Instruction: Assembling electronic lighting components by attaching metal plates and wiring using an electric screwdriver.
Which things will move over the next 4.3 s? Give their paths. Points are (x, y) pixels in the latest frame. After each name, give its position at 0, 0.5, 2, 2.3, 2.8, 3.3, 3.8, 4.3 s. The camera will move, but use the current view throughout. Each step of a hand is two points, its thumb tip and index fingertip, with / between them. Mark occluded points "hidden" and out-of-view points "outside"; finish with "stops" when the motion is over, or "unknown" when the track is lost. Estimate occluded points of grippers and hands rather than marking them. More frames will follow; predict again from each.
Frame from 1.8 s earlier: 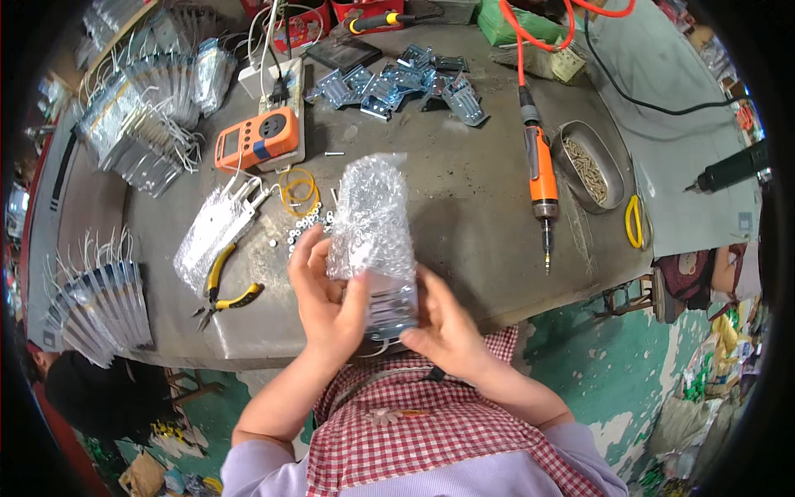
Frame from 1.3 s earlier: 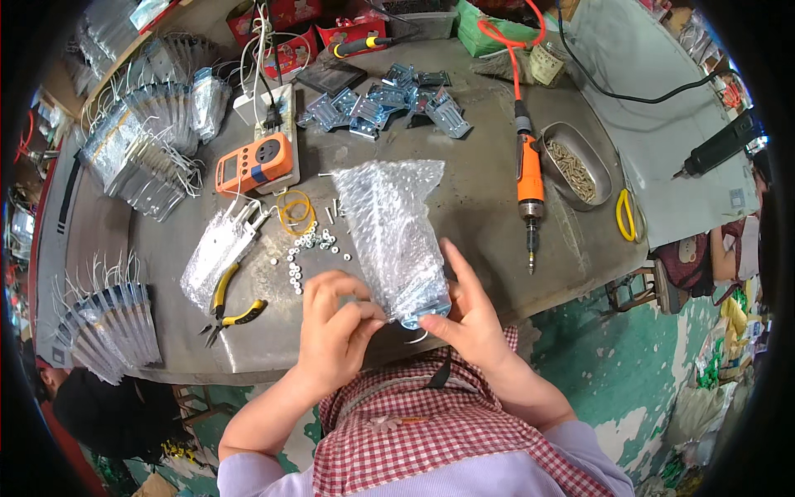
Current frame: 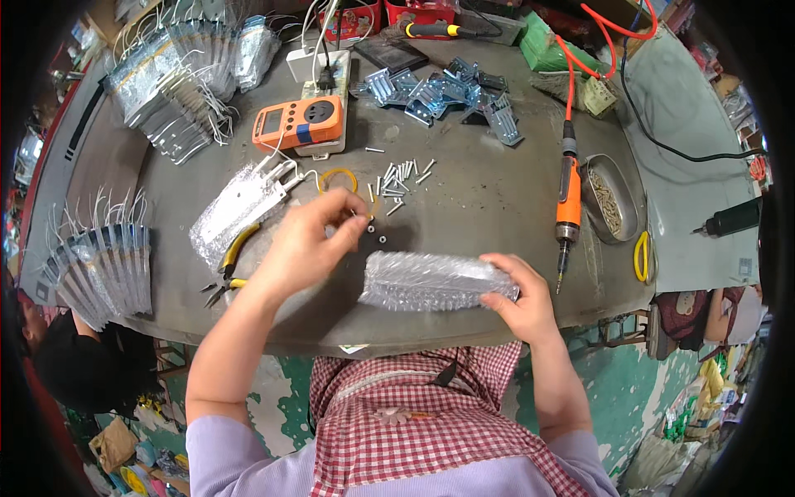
bubble-wrapped metal component with wires: (437, 281) (417, 239) (96, 277) (93, 277) (83, 280) (83, 280) hidden hidden
bubble-wrapped metal component with wires: (234, 209) (234, 209) (234, 209) (234, 209) (245, 199) (351, 306) (366, 325) (375, 341)
blue metal plate: (502, 122) (502, 122) (502, 124) (535, 134) (444, 281) (436, 278) (438, 285) (381, 286)
yellow rubber band: (359, 215) (336, 182) (103, 282) (93, 271) hidden hidden hidden hidden
left hand: (362, 226)/(361, 218) (375, 281)/(361, 226) (118, 259)/(101, 282) (107, 274)/(91, 277) (257, 210)/(235, 178) (373, 326)/(337, 278) (364, 287)/(381, 267) (379, 297)/(409, 301)
right hand: (480, 300)/(486, 257) (444, 278)/(450, 240) (523, 145)/(511, 106) (546, 149)/(541, 119) (467, 289)/(461, 262) (347, 329)/(350, 291) (449, 276)/(456, 268) (401, 274)/(406, 262)

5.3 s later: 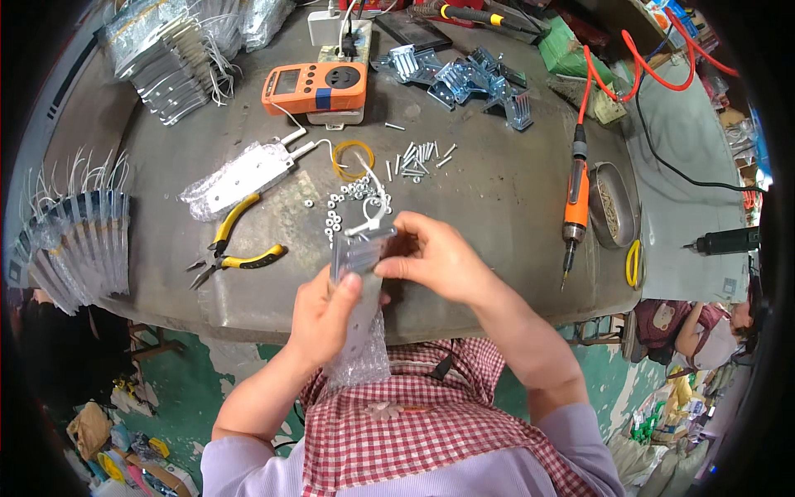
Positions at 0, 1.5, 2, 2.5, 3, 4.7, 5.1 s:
bubble-wrapped metal component with wires: (356, 304) (538, 207) (525, 216) (470, 312) (468, 323) (428, 338) (428, 340)
orange electric screwdriver: (576, 199) (576, 199) (576, 199) (576, 199) (576, 199) (558, 288) (552, 300)
blue metal plate: (361, 251) (554, 146) (535, 147) (472, 250) hidden hidden hidden
blue metal plate: hidden hidden (412, 265) (414, 220) (437, 257) (424, 288) (420, 291)
left hand: (353, 276)/(371, 268) (457, 109)/(455, 84) (409, 256)/(414, 241) (399, 203)/(403, 200) (419, 245)/(429, 224) (434, 316)/(411, 302) (429, 325)/(405, 303)
right hand: (378, 265)/(387, 254) (548, 204)/(548, 156) (532, 217)/(522, 160) (477, 320)/(457, 249) (475, 329)/(456, 257) (576, 287)/(564, 259) (575, 300)/(563, 270)

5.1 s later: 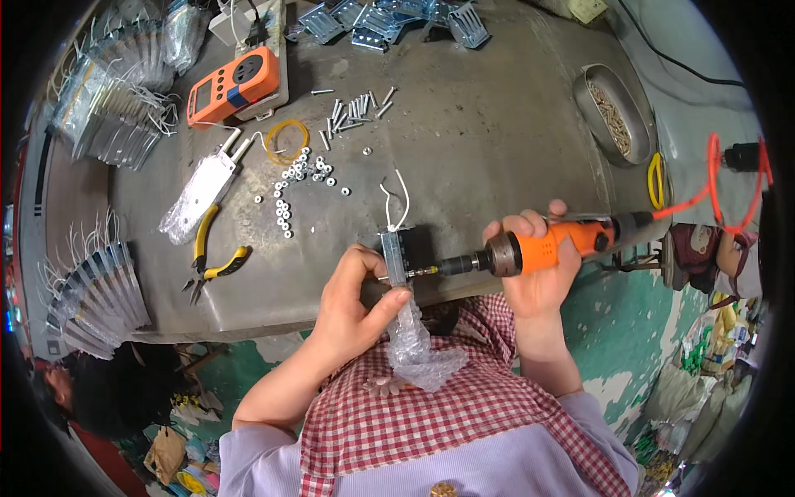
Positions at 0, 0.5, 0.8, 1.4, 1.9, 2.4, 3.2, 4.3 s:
bubble-wrapped metal component with wires: (406, 311) (403, 309) (403, 309) (403, 309) (403, 309) (404, 312) (398, 312) (419, 220)
orange electric screwdriver: (547, 247) (541, 244) (542, 247) (542, 247) (540, 247) (540, 247) (538, 244) (572, 259)
blue metal plate: (393, 257) (394, 255) (394, 255) (394, 255) (394, 255) (391, 256) (385, 262) (426, 271)
left hand: (405, 294)/(377, 274) (283, 188)/(276, 181) (286, 190)/(287, 182) (325, 227)/(325, 217) (376, 287)/(376, 277) (390, 282)/(374, 269) (398, 306)/(367, 286) (403, 271)/(397, 263)
right hand: (577, 245)/(558, 206) (570, 242)/(554, 202) (572, 246)/(555, 203) (572, 245)/(555, 201) (565, 239)/(545, 206) (566, 241)/(544, 199) (561, 241)/(545, 201) (603, 263)/(594, 215)

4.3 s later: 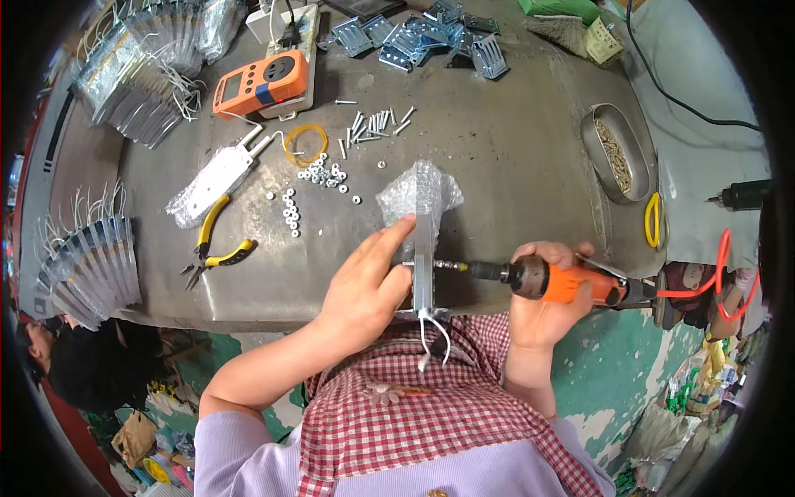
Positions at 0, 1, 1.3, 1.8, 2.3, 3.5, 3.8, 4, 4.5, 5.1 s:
bubble-wrapped metal component with wires: (424, 236) (424, 235) (424, 235) (424, 234) (420, 231) (397, 197) (458, 209) (454, 226) (346, 158) (377, 129)
orange electric screwdriver: (565, 283) (561, 280) (560, 281) (554, 276) (557, 261) (567, 147) stops
blue metal plate: (425, 286) (422, 292) (422, 292) (419, 298) (420, 293) (422, 286) (517, 251) (506, 263) (405, 232) (431, 226)
yellow rubber band: (306, 144) (306, 144) (306, 144) (306, 144) (306, 144) (306, 144) (306, 144) (311, 142) (337, 190) (393, 288)
left hand: (403, 283)/(398, 274) (396, 279)/(400, 267) (399, 279)/(403, 268) (426, 304)/(410, 281) (429, 294)/(415, 279) (379, 214)/(363, 192) (364, 204)/(368, 191) (304, 159)/(303, 152) (343, 180)/(346, 156) (375, 388)/(413, 375)
right hand: (594, 290)/(589, 246) (579, 284)/(571, 249) (575, 284)/(569, 250) (574, 282)/(565, 249) (582, 257)/(563, 218) (431, 288)/(476, 208) (511, 248)/(527, 218) (496, 262)/(509, 232) (413, 197)/(393, 167) (459, 186)/(444, 147)

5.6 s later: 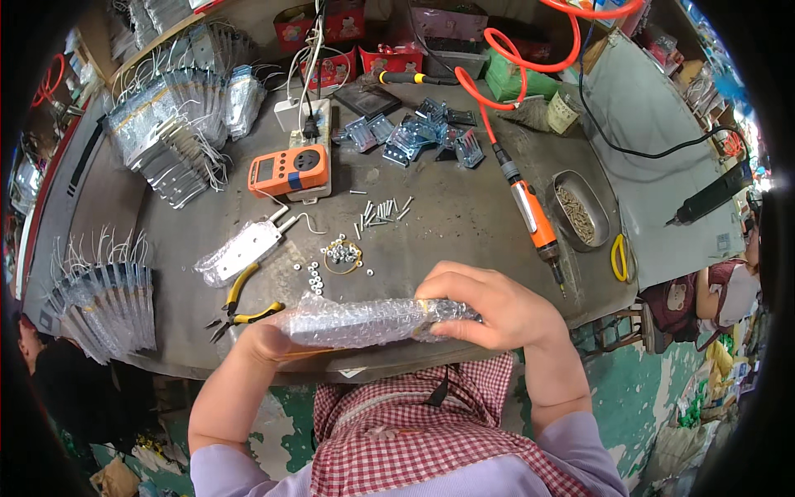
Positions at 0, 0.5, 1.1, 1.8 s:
bubble-wrapped metal component with wires: (373, 322) (372, 305) (100, 303) (100, 302)
blue metal plate: (468, 149) (468, 149) (483, 151) (495, 238)
yellow rubber band: (311, 352) (176, 336) (106, 317) hidden
left hand: (256, 318)/(357, 278) (379, 333)/(368, 278) (128, 292)/(107, 316) (146, 276)/(123, 273)
right hand: (439, 330)/(424, 295) (379, 322)/(380, 301) (495, 153)/(491, 134) (507, 229)/(510, 229)

